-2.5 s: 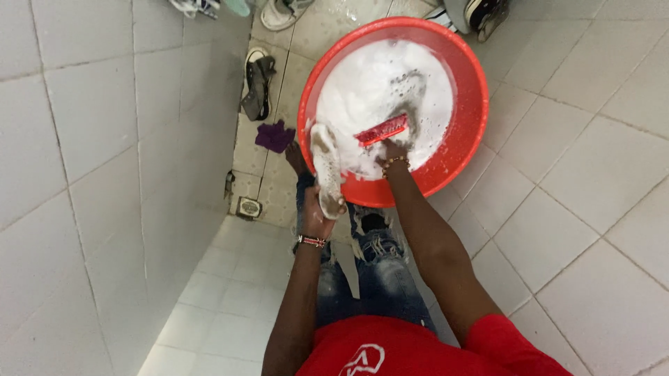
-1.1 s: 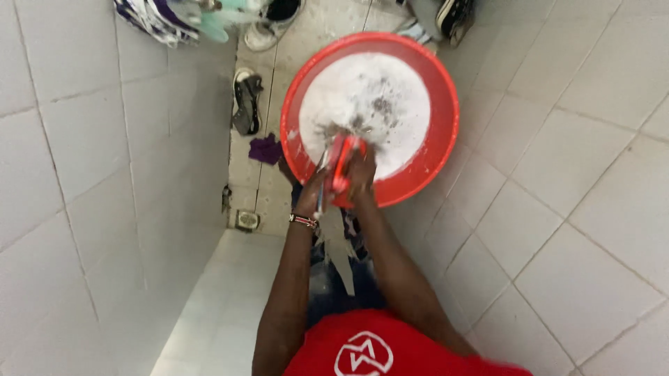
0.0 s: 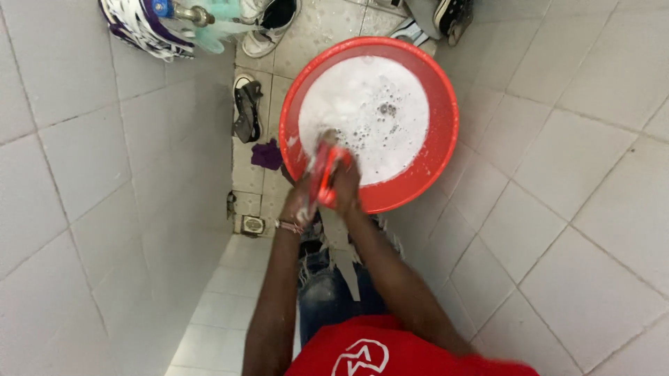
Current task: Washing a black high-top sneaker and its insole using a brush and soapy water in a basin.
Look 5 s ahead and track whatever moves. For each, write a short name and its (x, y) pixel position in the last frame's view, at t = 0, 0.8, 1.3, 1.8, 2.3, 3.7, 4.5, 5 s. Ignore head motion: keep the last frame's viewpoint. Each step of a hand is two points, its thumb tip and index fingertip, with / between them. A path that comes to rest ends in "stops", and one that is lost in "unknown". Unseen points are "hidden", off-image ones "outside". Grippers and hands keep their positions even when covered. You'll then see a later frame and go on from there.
red scrub brush: (328, 174) (337, 173) (372, 129) (337, 199) (321, 192) (341, 208) (327, 222) (337, 182)
white insole with blue underside: (313, 183) (319, 196) (319, 194) (317, 165) (321, 144) (321, 197) (322, 178) (318, 192)
left hand: (310, 176)/(315, 167) (323, 181)/(322, 171) (313, 197)/(325, 188) (308, 165)/(317, 162) (311, 149)/(321, 144) (316, 151)/(341, 150) (329, 142)/(348, 142) (332, 161)/(338, 162)
right hand: (343, 157)/(340, 148) (344, 158)/(349, 150) (397, 124)/(395, 116) (343, 187)/(340, 177) (328, 174)/(329, 167) (329, 209)/(347, 194) (343, 202)/(347, 191) (346, 170)/(348, 164)

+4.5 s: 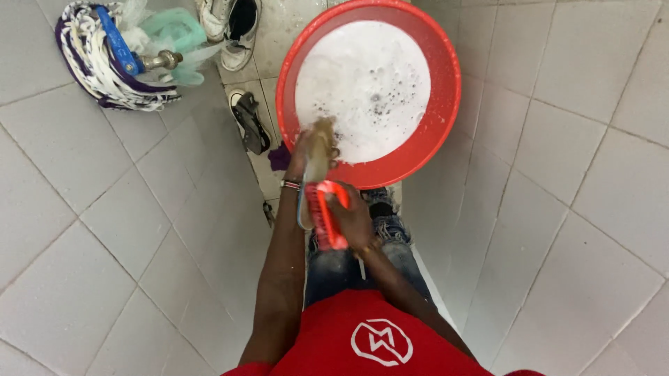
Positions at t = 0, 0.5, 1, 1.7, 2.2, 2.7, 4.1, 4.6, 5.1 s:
red scrub brush: (327, 215) (334, 171) (307, 205) (308, 192) (323, 169) (315, 169) (336, 133) (349, 152) (309, 191)
white insole with blue underside: (315, 172) (317, 187) (293, 187) (297, 180) (302, 195) (301, 188) (297, 206) (309, 176) (296, 182)
left hand: (309, 135)/(329, 128) (320, 153)/(327, 151) (308, 152)/(315, 146) (303, 143)/(315, 149) (317, 157)/(318, 152) (302, 145)/(308, 137) (300, 156)/(303, 152) (309, 144)/(312, 143) (305, 145)/(311, 143)
right hand: (336, 191)/(339, 179) (338, 156)/(339, 149) (331, 158)/(333, 153) (321, 161)/(323, 156) (332, 155)/(332, 150) (324, 145)/(323, 138) (347, 113)/(351, 112) (355, 134)/(353, 124) (320, 172)/(319, 168)

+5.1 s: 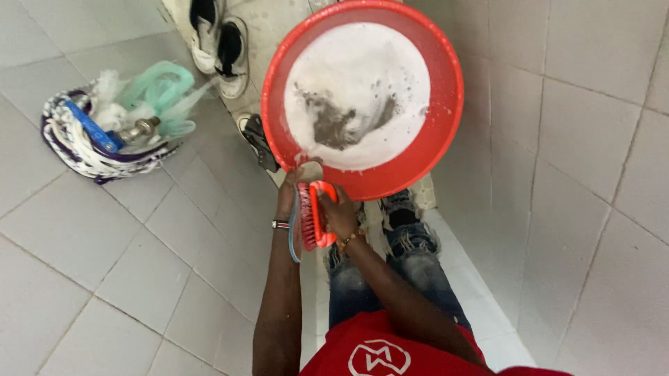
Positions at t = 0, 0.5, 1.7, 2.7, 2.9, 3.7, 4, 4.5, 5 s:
red scrub brush: (315, 214) (316, 199) (320, 183) (320, 177) (315, 212) (327, 180) (380, 148) (329, 182) (315, 204)
white insole with blue underside: (299, 209) (304, 212) (310, 228) (313, 225) (306, 206) (307, 217) (308, 208) (319, 211) (303, 191)
left hand: (301, 171)/(309, 165) (292, 176)/(301, 160) (301, 183)/(306, 174) (305, 183)/(310, 172) (302, 169)/(315, 166) (305, 174)/(310, 169) (287, 166)/(301, 167) (306, 164)/(304, 156) (300, 160)/(304, 160)
right hand: (323, 193)/(323, 188) (325, 171)/(326, 166) (321, 170)/(325, 161) (323, 164)/(326, 155) (319, 182)/(323, 170) (337, 156)/(338, 151) (384, 133)/(394, 129) (330, 165)/(330, 150) (317, 179)/(320, 164)

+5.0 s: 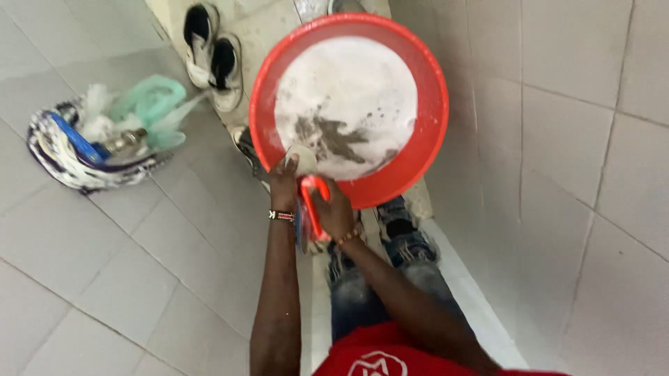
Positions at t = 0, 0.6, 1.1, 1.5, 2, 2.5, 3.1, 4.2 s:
red scrub brush: (313, 208) (316, 207) (321, 178) (316, 171) (313, 182) (355, 189) (337, 192) (326, 217)
white insole with blue underside: (301, 195) (301, 202) (307, 200) (321, 215) (329, 213) (304, 166) (323, 181) (312, 213)
left hand: (298, 165)/(302, 165) (297, 153)/(304, 153) (303, 153)/(303, 152) (302, 170)/(312, 170) (288, 160)/(304, 157) (288, 170)/(285, 162) (314, 176)/(323, 170) (310, 176)/(306, 161)
right hand: (315, 183)/(317, 169) (317, 158)/(325, 149) (330, 157)/(330, 148) (324, 144)/(327, 131) (307, 165)/(311, 144) (352, 172)/(360, 157) (331, 218)/(328, 186) (327, 165)/(329, 163)

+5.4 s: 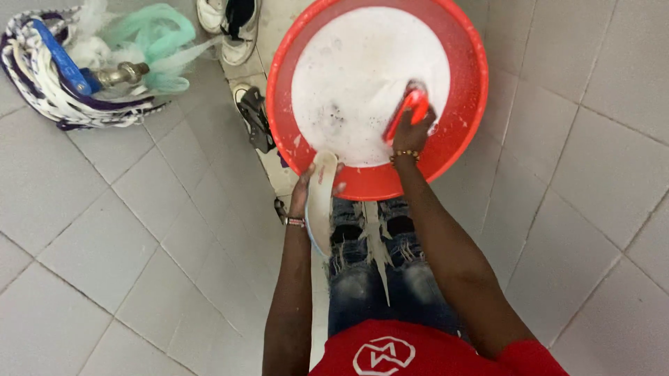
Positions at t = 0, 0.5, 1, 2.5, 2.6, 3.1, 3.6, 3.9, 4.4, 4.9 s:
red scrub brush: (406, 113) (336, 162) (330, 199) (340, 175) (341, 175) (333, 193) (417, 106) (366, 177) (324, 212) (333, 169)
white insole with blue underside: (320, 204) (325, 201) (315, 195) (327, 212) (328, 209) (317, 212) (320, 222) (322, 200) (312, 190) (322, 207)
left hand: (310, 165)/(325, 155) (318, 164)/(321, 156) (322, 165)/(321, 150) (329, 173)/(330, 159) (319, 176)/(323, 158) (311, 181)/(318, 167) (312, 184)/(331, 176) (311, 169)/(323, 161) (313, 164)/(320, 159) (310, 172)/(314, 156)
right hand: (398, 108)/(416, 104) (344, 156)/(347, 147) (339, 173)/(341, 159) (346, 162)/(340, 164) (346, 164)/(342, 168) (342, 167)/(338, 166) (408, 110)/(417, 113) (373, 163)/(369, 163) (338, 172)/(339, 161) (340, 156)/(341, 146)

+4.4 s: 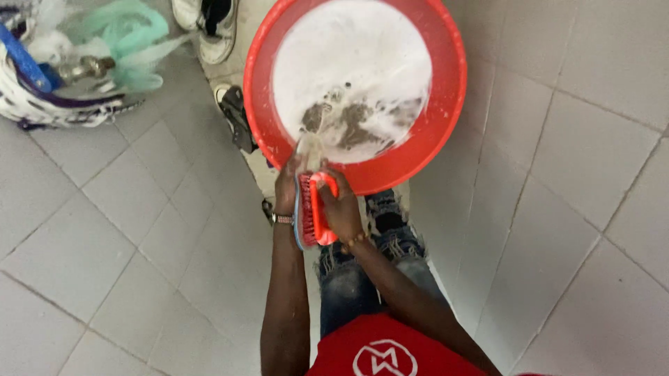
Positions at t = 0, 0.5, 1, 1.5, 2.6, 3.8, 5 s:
red scrub brush: (316, 209) (323, 167) (312, 209) (323, 165) (315, 177) (328, 202) (353, 123)
white insole with blue underside: (303, 188) (313, 205) (301, 177) (312, 206) (302, 190) (316, 206) (315, 201)
left hand: (304, 161)/(310, 158) (300, 169)/(304, 154) (296, 156)/(306, 147) (303, 160)/(309, 145) (294, 148)/(295, 130) (299, 178)/(302, 165) (305, 177)/(309, 165)
right hand: (329, 168)/(329, 158) (330, 154)/(331, 144) (318, 177)/(317, 170) (327, 146)/(326, 140) (321, 157)/(319, 149) (322, 169)/(320, 163) (375, 98)/(373, 97)

